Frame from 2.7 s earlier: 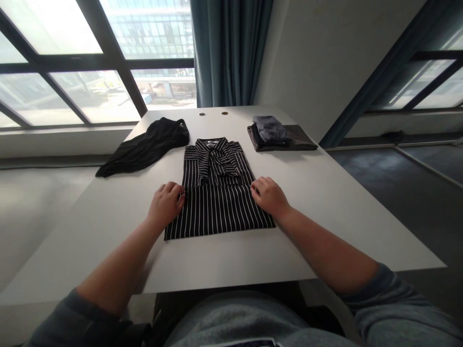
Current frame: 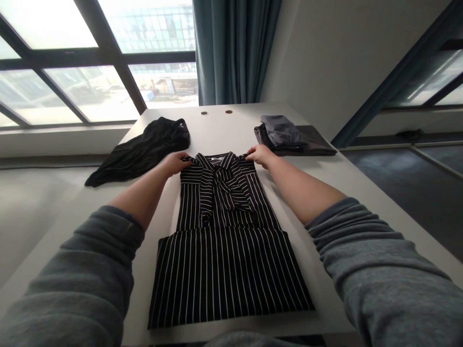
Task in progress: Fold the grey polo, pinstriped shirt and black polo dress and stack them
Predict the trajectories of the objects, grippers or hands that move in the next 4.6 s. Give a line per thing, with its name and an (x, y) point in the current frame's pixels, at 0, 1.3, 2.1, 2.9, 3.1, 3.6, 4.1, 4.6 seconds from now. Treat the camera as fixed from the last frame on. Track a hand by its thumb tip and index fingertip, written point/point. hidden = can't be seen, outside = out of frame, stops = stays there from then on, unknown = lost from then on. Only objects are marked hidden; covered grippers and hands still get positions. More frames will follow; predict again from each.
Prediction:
black pinstriped shirt: (223, 234) (226, 245) stops
left hand: (195, 164)/(190, 162) (178, 210)/(187, 208) (211, 206)/(208, 190) (184, 182)/(183, 183) (189, 185)/(188, 184) (186, 191)/(186, 182) (185, 190)/(185, 185) (173, 228)/(164, 231)

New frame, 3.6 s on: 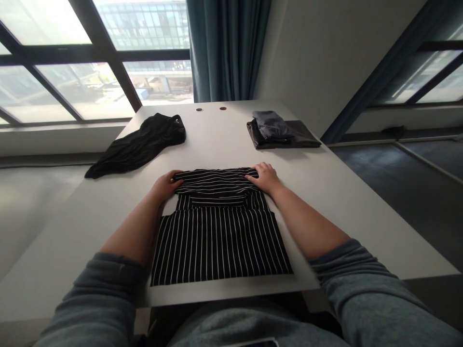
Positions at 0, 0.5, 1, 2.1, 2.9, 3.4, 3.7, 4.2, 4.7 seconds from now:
black pinstriped shirt: (220, 224) (220, 224) (220, 225) (221, 223) (220, 221) (222, 223) (222, 224) (218, 204) (217, 206)
left hand: (183, 181)/(183, 173) (182, 180)/(182, 176) (171, 212)/(163, 216) (174, 229)/(175, 216) (163, 269)/(183, 251) (160, 275)/(179, 267) (157, 257)/(165, 251) (181, 191)/(179, 193) (196, 192)/(196, 180)
right hand: (247, 175)/(251, 170) (249, 175)/(244, 166) (259, 212)/(267, 213) (266, 219)/(260, 210) (290, 258)/(264, 246) (288, 262)/(275, 257) (289, 235)/(283, 238) (257, 179)/(258, 186) (237, 193)/(235, 181)

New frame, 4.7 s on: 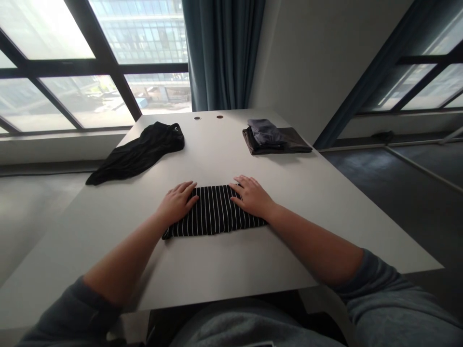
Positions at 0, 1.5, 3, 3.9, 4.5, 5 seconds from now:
black pinstriped shirt: (215, 209) (214, 215) (269, 138) stops
black polo dress: (140, 152) (140, 152) (140, 152) (140, 152) (141, 153) (138, 163)
left hand: (195, 196)/(195, 185) (185, 198)/(186, 196) (187, 196)/(188, 196) (188, 196)/(189, 196) (138, 175)/(135, 167) (152, 183)/(153, 184)
right hand: (234, 197)/(232, 185) (221, 202)/(217, 191) (278, 126)/(277, 124) (258, 133)/(260, 127) (242, 207)/(236, 200) (241, 204)/(236, 197)

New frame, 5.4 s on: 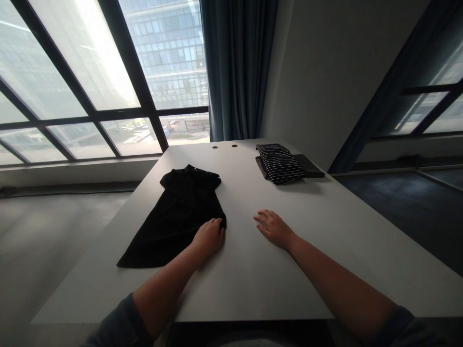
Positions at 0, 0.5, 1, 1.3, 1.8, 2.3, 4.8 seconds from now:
black polo dress: (181, 216) (185, 218) (190, 218) (196, 234) (197, 251) (200, 241) (218, 221)
left hand: (220, 228)/(221, 220) (193, 259)/(195, 253) (185, 253)/(189, 250) (200, 295)/(203, 283) (191, 319)/(198, 302) (151, 306)/(162, 295) (128, 252)/(141, 244)
right hand: (259, 225)/(253, 218) (215, 257)/(209, 240) (243, 225)/(239, 224) (267, 236)/(262, 239) (244, 323)/(237, 299) (257, 279)/(251, 282) (329, 232)/(325, 229)

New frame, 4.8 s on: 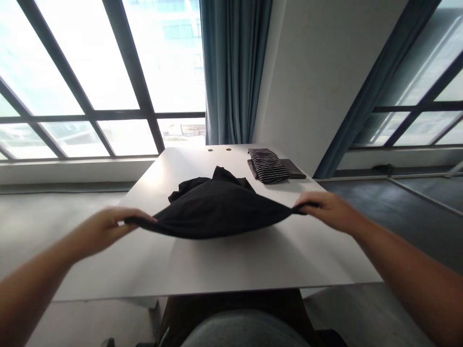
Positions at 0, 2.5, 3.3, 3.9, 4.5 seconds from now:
black polo dress: (213, 207) (219, 240) (219, 236) stops
left hand: (141, 224)/(149, 222) (205, 185)/(201, 186) (205, 178)/(204, 175) (204, 191)/(208, 192) (206, 179)/(203, 169)
right hand: (296, 208)/(295, 210) (241, 189)/(240, 187) (244, 180)/(242, 181) (229, 184)/(226, 183) (224, 184)/(222, 180)

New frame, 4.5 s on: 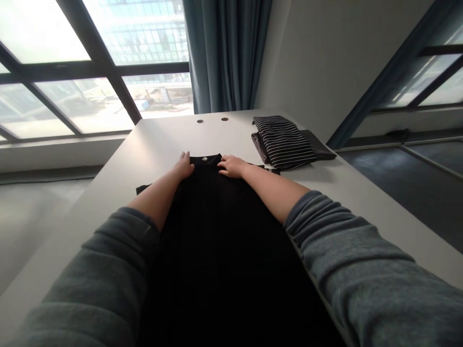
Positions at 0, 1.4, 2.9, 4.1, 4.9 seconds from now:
left hand: (194, 167)/(188, 153) (152, 195)/(149, 184) (135, 213)/(137, 201) (158, 261)/(165, 237) (170, 186)/(166, 176)
right hand: (219, 174)/(217, 168) (268, 185)/(268, 175) (280, 197)/(276, 188) (254, 246)/(252, 223) (228, 176)/(229, 166)

